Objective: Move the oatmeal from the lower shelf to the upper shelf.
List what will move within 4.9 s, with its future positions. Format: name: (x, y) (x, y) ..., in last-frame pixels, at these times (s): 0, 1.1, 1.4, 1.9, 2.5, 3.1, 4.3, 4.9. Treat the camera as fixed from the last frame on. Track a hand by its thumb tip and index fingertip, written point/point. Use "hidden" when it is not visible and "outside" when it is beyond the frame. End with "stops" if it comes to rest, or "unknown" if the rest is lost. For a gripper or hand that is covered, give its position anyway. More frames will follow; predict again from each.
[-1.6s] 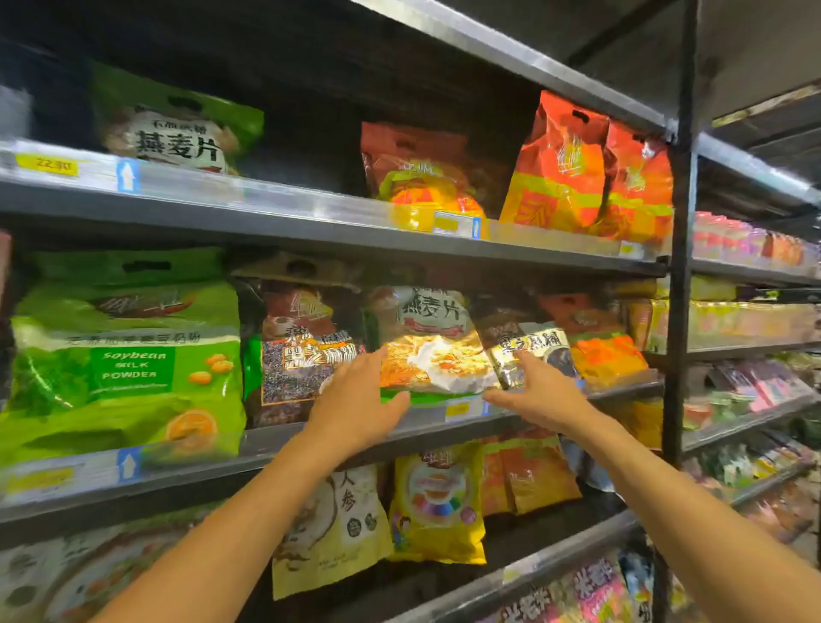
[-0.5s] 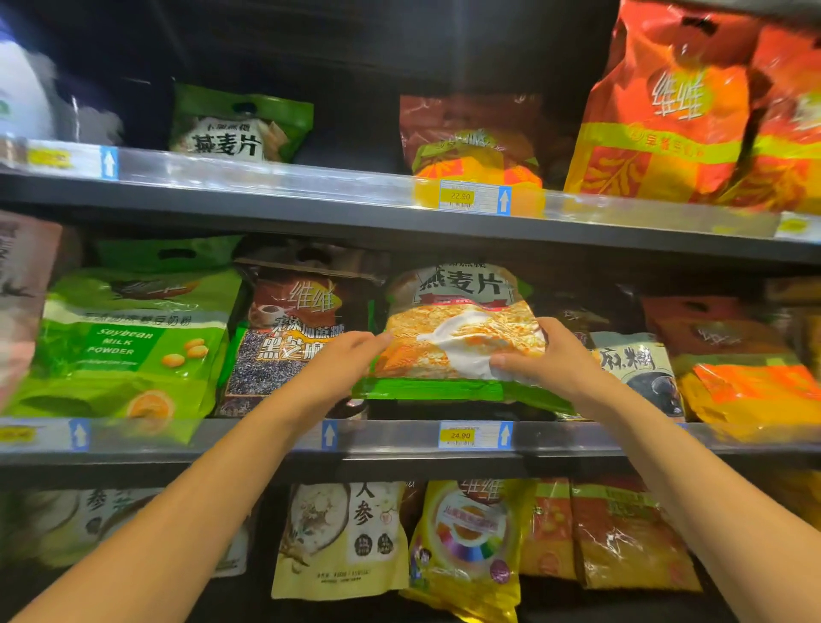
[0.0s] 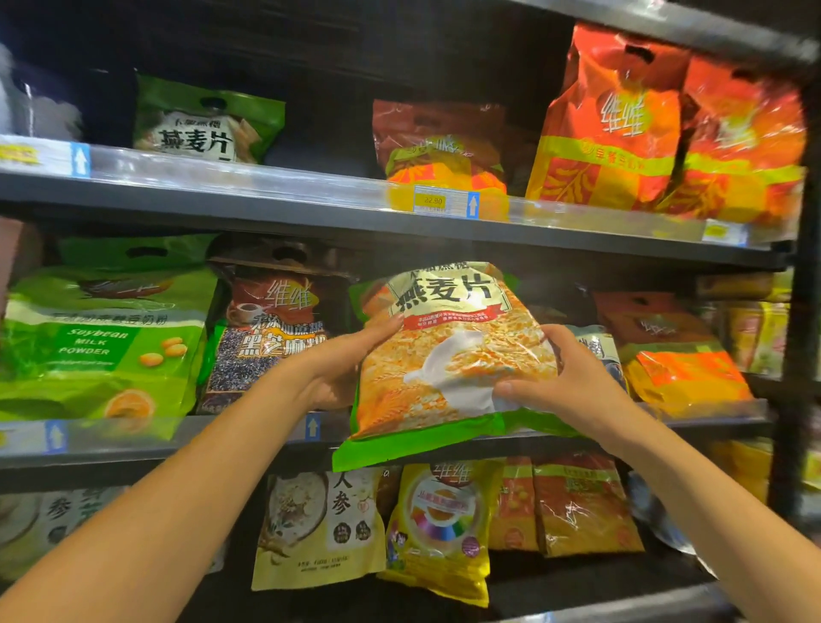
green and orange oatmeal bag: (453, 344) (44, 235) outside (107, 38) (163, 71) (170, 111) (171, 127) (141, 112)
left hand: (409, 319)/(418, 355) outside/(8, 210) outside outside/(60, 26) (112, 40)/(118, 63) (128, 113)/(124, 112) (136, 146)/(111, 150) (101, 97)/(64, 34)
right hand: (495, 391)/(520, 337) (109, 282)/(162, 257) (8, 76)/(98, 106) (139, 28)/(170, 72) (174, 83)/(206, 99) (185, 154)/(205, 143) (186, 159)/(215, 163) (141, 79)/(197, 65)

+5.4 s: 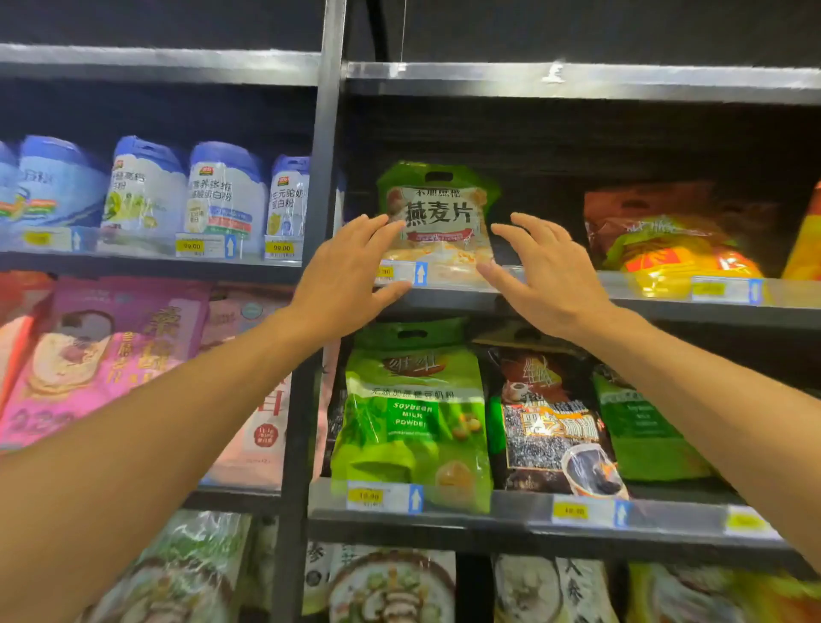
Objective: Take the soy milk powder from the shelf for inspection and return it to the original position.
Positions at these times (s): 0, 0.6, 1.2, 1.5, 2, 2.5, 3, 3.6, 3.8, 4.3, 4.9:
green soy milk powder bag: (413, 414) (413, 414) (415, 407) (415, 407) (420, 406) (417, 398) (436, 425) (449, 610) outside outside outside
left hand: (405, 284)/(395, 221) (384, 411)/(348, 368) (373, 413)/(344, 382) (384, 405)/(349, 390) (402, 414)/(360, 407) (402, 365)/(391, 376) (390, 400)/(394, 404) outside outside outside outside
right hand: (483, 260)/(496, 227) (458, 444)/(491, 393) (429, 437)/(465, 445) (437, 443)/(480, 439) (452, 441)/(476, 427) (469, 413)/(475, 415) (497, 440)/(484, 453) outside outside outside unknown

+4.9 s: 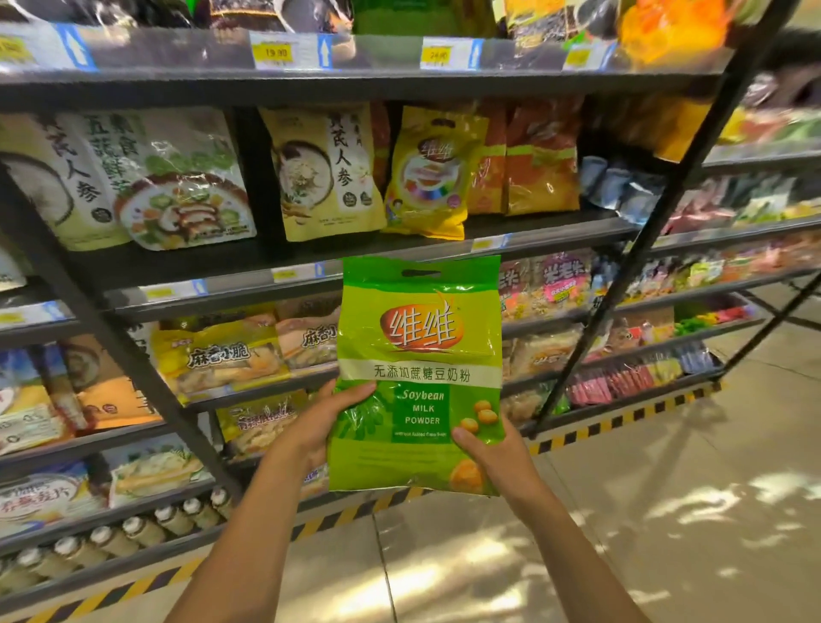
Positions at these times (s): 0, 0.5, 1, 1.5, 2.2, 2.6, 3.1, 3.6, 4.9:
green soy milk powder bag: (418, 375) (533, 315) (541, 198) (487, 35) outside outside outside outside outside
left hand: (382, 391)/(377, 378) (497, 334)/(471, 323) (487, 249)/(473, 222) (442, 25)/(434, 21) outside (409, 4)/outside (411, 33)/(371, 2) (409, 28)/(376, 18) (380, 63)/outside
right hand: (458, 434)/(468, 418) (558, 367)/(564, 351) (567, 263)/(575, 246) (532, 67)/(520, 76) outside (460, 31)/outside (451, 39)/outside (448, 31)/outside (462, 35)/outside

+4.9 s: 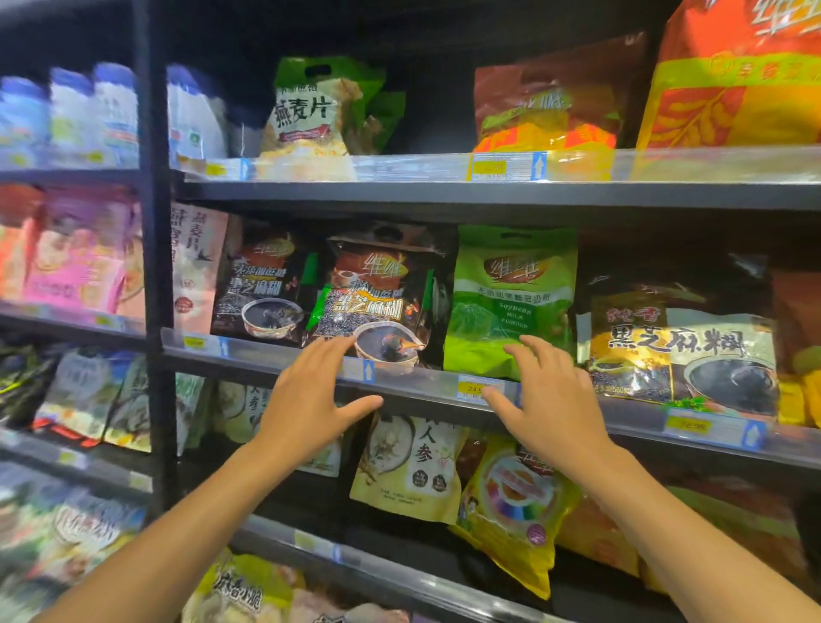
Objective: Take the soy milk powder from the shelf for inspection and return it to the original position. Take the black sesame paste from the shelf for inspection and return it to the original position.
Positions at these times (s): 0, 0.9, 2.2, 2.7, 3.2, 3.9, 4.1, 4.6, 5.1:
dark sesame paste bag with red label and green edges: (376, 298) (375, 300) (367, 304) (389, 416) outside outside outside (220, 587) (186, 480)
left hand: (381, 396)/(353, 335) (332, 296)/(312, 291) (314, 276)/(321, 289) (296, 439)/(313, 420) outside outside outside outside/(164, 587) (84, 511)/(117, 491)
right hand: (484, 384)/(509, 343) (370, 337)/(433, 316) (359, 310)/(434, 294) (347, 548)/(410, 514) outside outside outside outside (131, 583)/(158, 571)

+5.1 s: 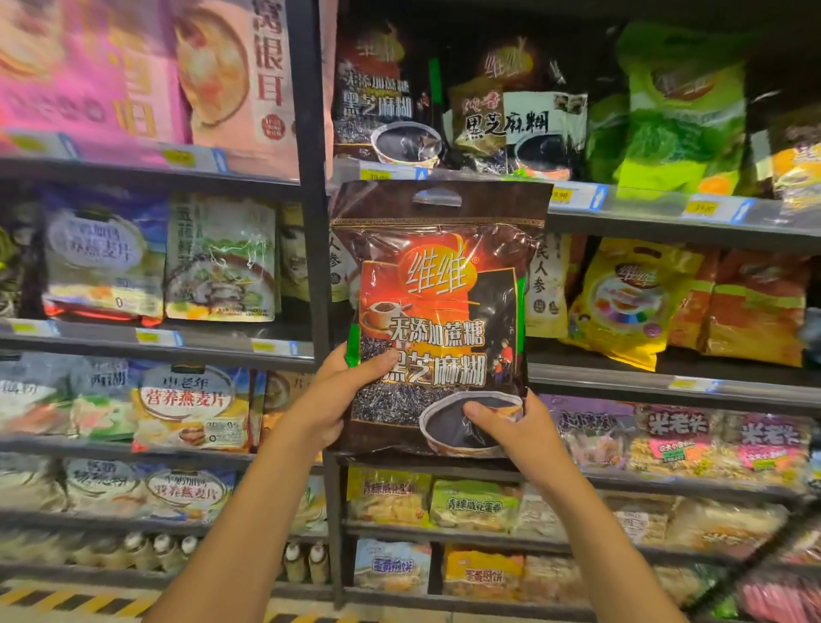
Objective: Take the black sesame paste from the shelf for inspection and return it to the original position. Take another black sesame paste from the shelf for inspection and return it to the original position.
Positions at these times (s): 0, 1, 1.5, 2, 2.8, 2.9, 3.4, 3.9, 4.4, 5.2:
dark sesame paste bag with red label and green edges: (436, 322) (409, 121) (412, 70) (411, 83) (415, 89) (408, 87) (404, 92) (403, 87) (400, 79) (420, 73)
left hand: (398, 357)/(397, 339) (396, 118)/(396, 140) (393, 94)/(390, 91) (389, 93)/(375, 70) (383, 130)/(373, 84) (378, 133)/(382, 116) (388, 149)/(372, 128) (392, 148)/(376, 131) (404, 141)/(392, 138) (579, 245)/(571, 187)
right hand: (466, 405)/(482, 393) (456, 165)/(471, 165) (452, 108)/(454, 118) (436, 121)/(444, 131) (428, 164)/(445, 158) (425, 166)/(444, 162) (422, 167)/(446, 159) (422, 168)/(440, 157) (449, 138)/(478, 125) (678, 244)/(704, 193)

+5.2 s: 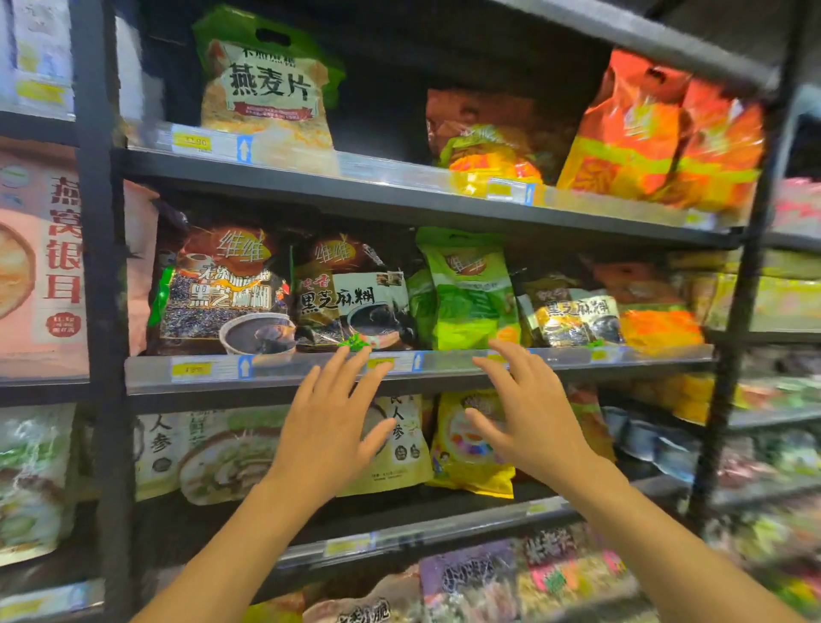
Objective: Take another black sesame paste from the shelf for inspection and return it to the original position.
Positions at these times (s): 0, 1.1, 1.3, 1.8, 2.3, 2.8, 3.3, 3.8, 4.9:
dark sesame paste bag with cream and gold label: (571, 312) (571, 312) (571, 312) (558, 311) (571, 304) (626, 331) (650, 435) (680, 546) outside
left hand: (396, 420)/(383, 366) (597, 348)/(557, 322) (580, 330)/(538, 305) (572, 330)/(528, 296) (586, 303)/(535, 290) (652, 327)/(645, 332) (684, 459)/(649, 448) (721, 552)/(679, 549) outside
right hand: (472, 410)/(481, 363) (642, 361)/(650, 330) (623, 342)/(630, 319) (606, 321)/(611, 320) (635, 294)/(634, 290) (707, 328)/(704, 313) (736, 468)/(730, 453) (757, 584)/(749, 579) outside

